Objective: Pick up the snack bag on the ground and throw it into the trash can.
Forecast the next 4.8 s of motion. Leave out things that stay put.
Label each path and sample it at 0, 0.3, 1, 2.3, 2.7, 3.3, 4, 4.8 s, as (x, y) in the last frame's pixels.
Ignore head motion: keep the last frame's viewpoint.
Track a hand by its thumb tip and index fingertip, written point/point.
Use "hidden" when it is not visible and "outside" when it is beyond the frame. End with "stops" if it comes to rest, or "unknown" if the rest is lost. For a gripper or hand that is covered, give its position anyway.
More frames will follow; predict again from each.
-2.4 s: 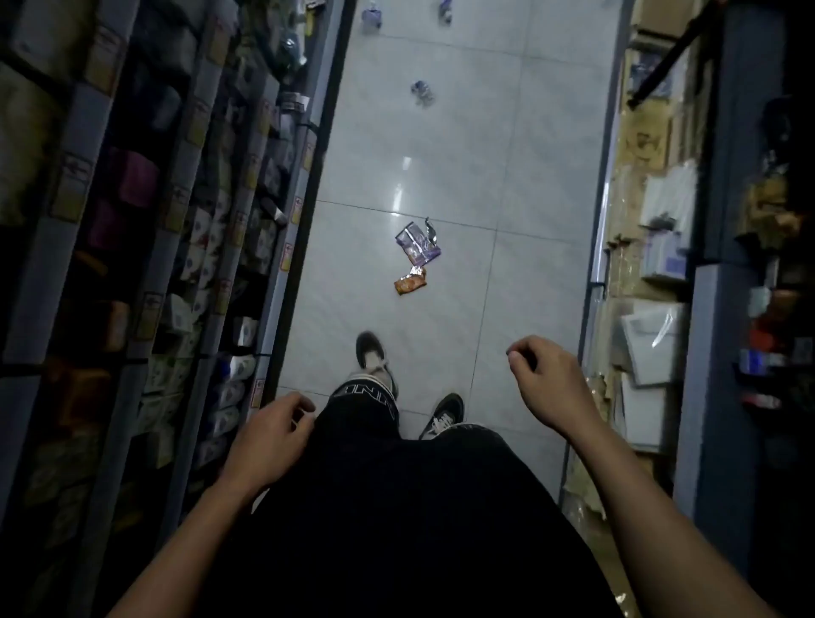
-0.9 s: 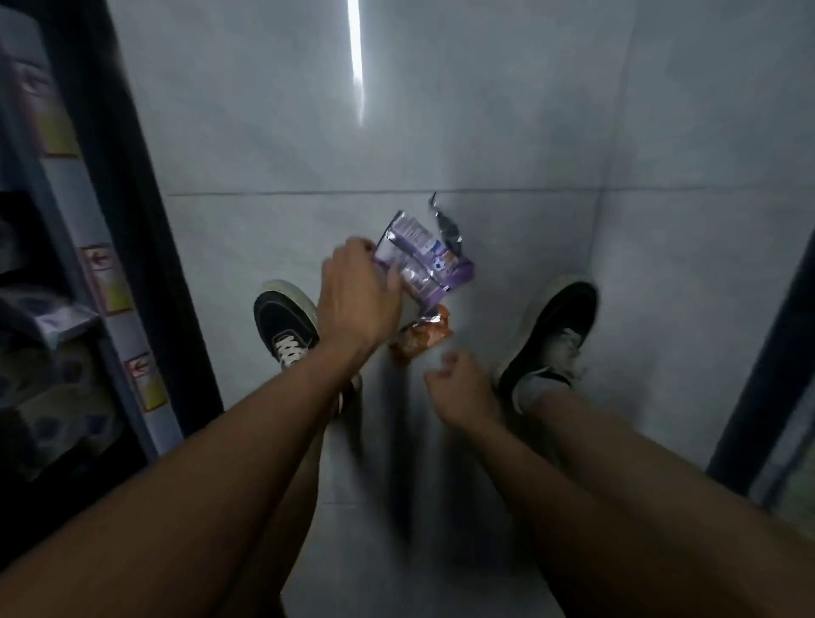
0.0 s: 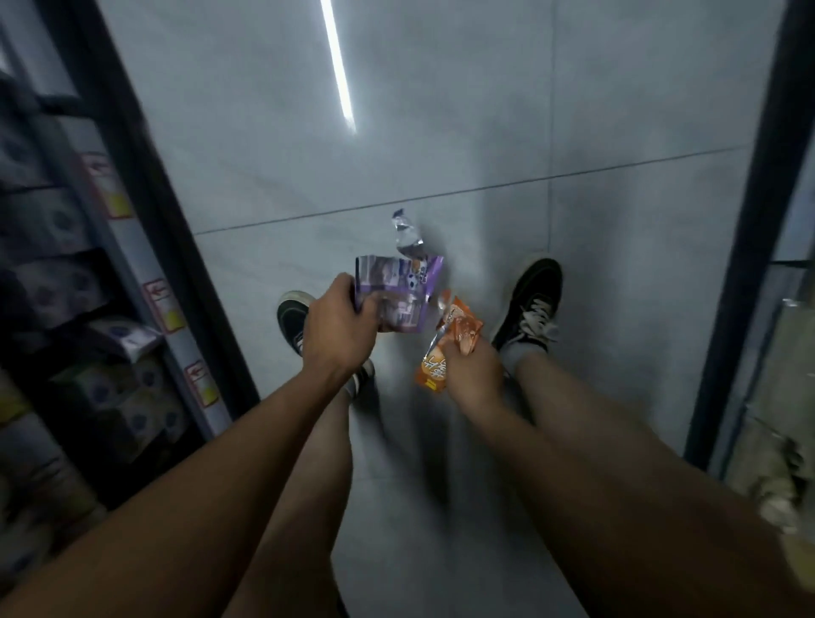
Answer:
purple snack bag: (396, 291) outside hidden hidden hidden outside outside outside
orange snack bag: (450, 340) (568, 439) hidden hidden hidden outside outside (615, 609)
left hand: (373, 292)/(365, 302) (376, 547)/(353, 537) unknown
right hand: (445, 337)/(447, 343) (614, 506)/(603, 488) unknown

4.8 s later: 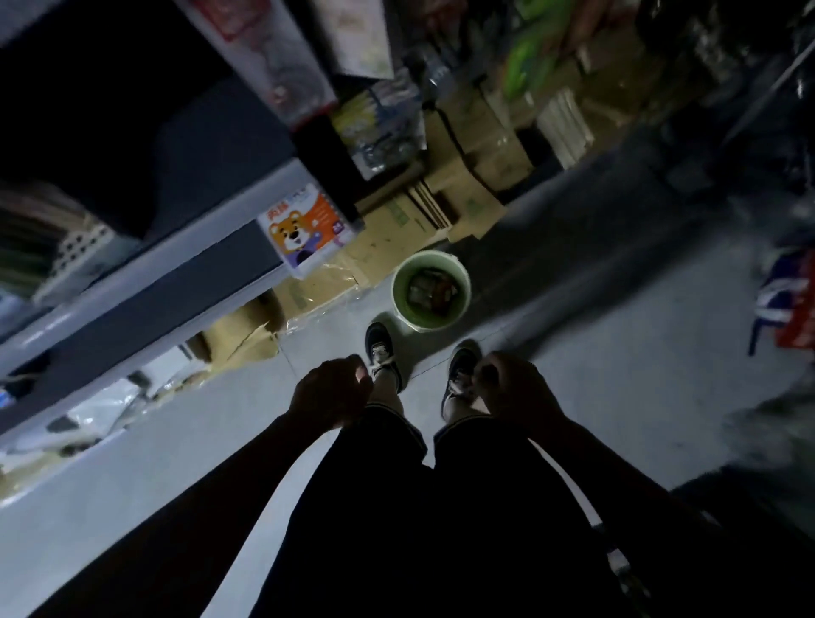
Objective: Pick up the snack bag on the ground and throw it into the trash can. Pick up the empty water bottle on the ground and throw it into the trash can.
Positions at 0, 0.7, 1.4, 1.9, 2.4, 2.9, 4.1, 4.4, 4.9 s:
left hand: (368, 376)/(363, 380) outside outside outside outside outside outside outside outside
right hand: (475, 375)/(480, 374) (395, 501)/(403, 495) (321, 547)/(329, 545) outside outside outside outside outside outside

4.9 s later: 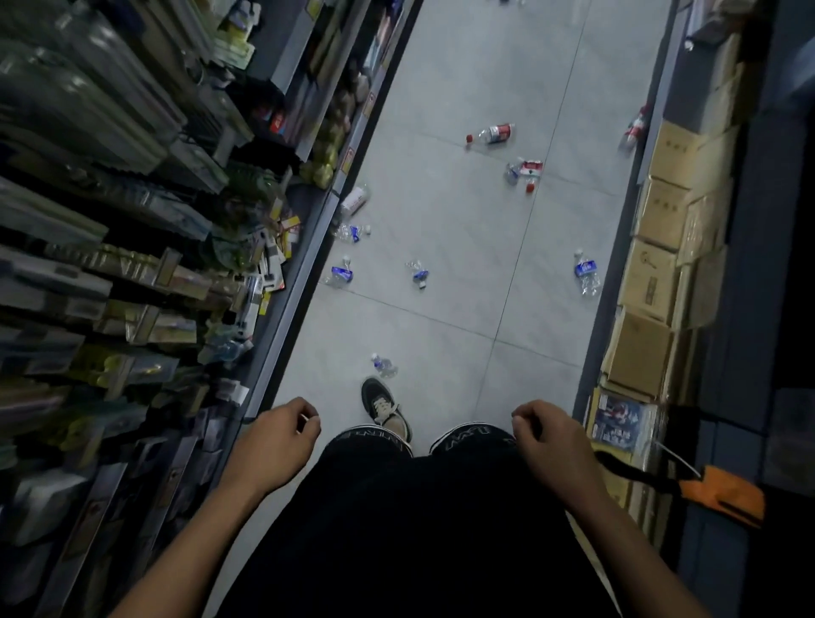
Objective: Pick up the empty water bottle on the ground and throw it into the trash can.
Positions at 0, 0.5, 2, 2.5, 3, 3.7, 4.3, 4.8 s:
small crushed clear bottle with white cap: (383, 366) (383, 366) (376, 364) (417, 348) (406, 343) (333, 577) outside outside
crushed clear bottle with blue label: (418, 273) (418, 273) (416, 269) (442, 294) (431, 292) (307, 397) outside outside
left hand: (315, 412)/(318, 418) (357, 295)/(360, 302) (394, 348)/(375, 358) (420, 339)/(413, 349) (419, 341)/(395, 345) (343, 565)/(316, 581) outside outside
right hand: (519, 415)/(514, 419) (513, 262)/(514, 268) (414, 292)/(406, 273) (450, 310)/(438, 304) (452, 308)/(434, 310) (339, 410)/(287, 427) outside outside

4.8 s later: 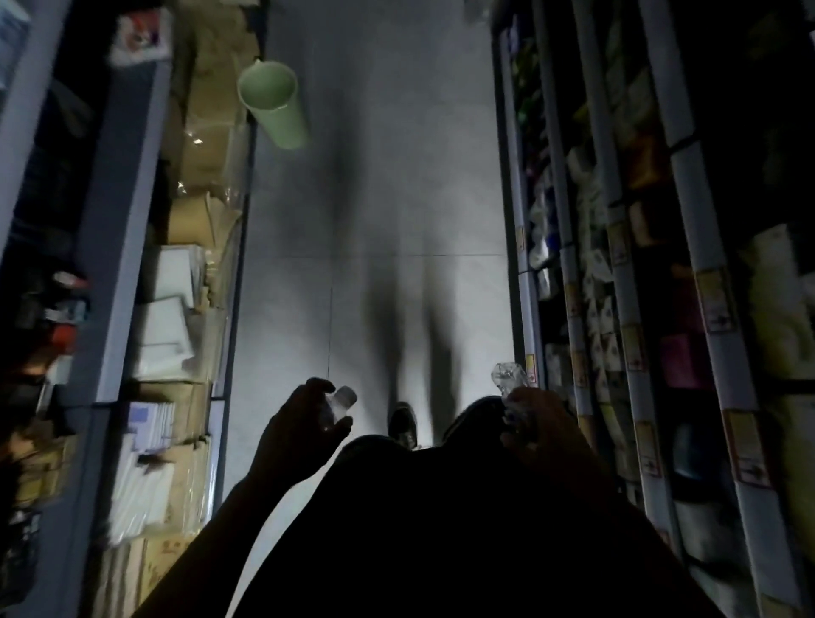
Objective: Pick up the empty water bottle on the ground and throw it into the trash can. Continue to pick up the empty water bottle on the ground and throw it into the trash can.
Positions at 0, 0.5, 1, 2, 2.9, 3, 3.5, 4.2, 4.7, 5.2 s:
small crushed clear bottle with white cap: (334, 408) (359, 208) (269, 112) outside hidden hidden hidden hidden hidden hidden
crushed clear bottle with blue label: (512, 392) (518, 174) (410, 12) outside hidden hidden hidden hidden hidden hidden
left hand: (352, 414)/(335, 381) (377, 219)/(356, 196) (287, 111)/(266, 101) outside (258, 70)/(247, 83) (255, 67)/(248, 76) outside outside outside outside
right hand: (505, 430)/(507, 397) (513, 214)/(512, 174) (408, 36)/(403, 13) outside (260, 57)/(269, 63) (268, 48)/(276, 57) outside outside outside outside

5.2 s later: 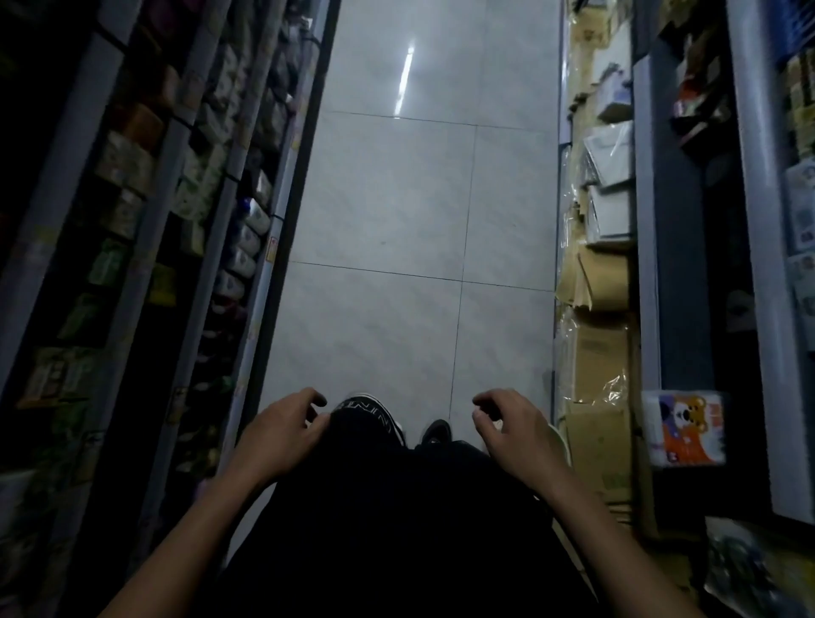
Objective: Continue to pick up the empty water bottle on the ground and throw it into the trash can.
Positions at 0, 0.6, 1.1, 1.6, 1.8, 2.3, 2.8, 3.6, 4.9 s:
left hand: (327, 408)/(324, 400) (299, 261)/(299, 264) (376, 85)/(375, 93) (380, 4)/(376, 18) outside outside outside outside outside
right hand: (475, 406)/(473, 398) (444, 255)/(445, 253) (510, 155)/(509, 156) outside outside outside outside outside outside

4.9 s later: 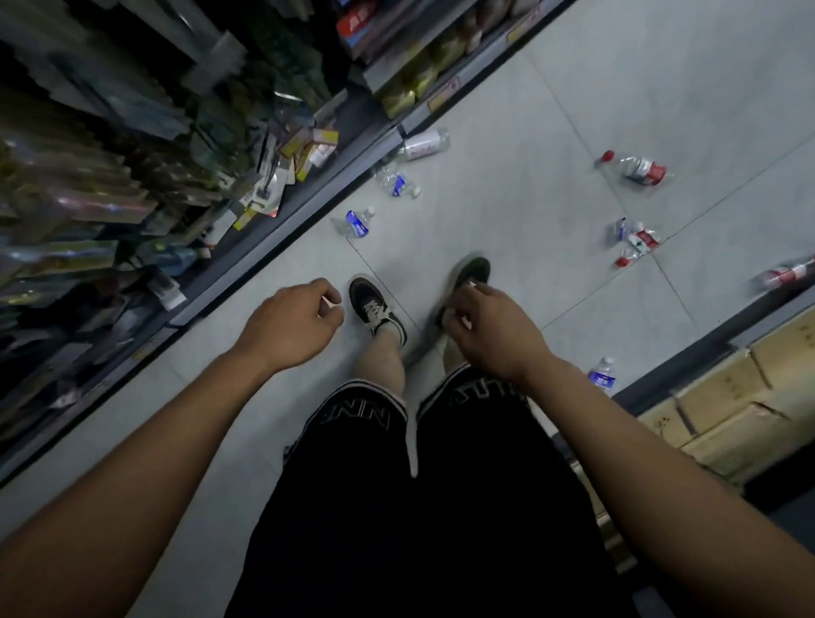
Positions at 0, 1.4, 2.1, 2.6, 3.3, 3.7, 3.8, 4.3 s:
squat clear bottle with blue label and white cap: (355, 224) (384, 271) (256, 298) (132, 462) (221, 597) outside outside outside
twisted clear bottle with blue label: (395, 183) (433, 257) (419, 277) (268, 281) (130, 393) (29, 604) outside outside
left hand: (340, 308)/(340, 304) (390, 289)/(376, 262) (261, 330)/(227, 281) (139, 479)/(104, 452) (215, 600)/(200, 614) outside outside outside
right hand: (447, 315)/(450, 315) (440, 272)/(444, 255) (447, 312)/(434, 270) (304, 305)/(255, 263) (123, 409)/(68, 412) outside outside outside

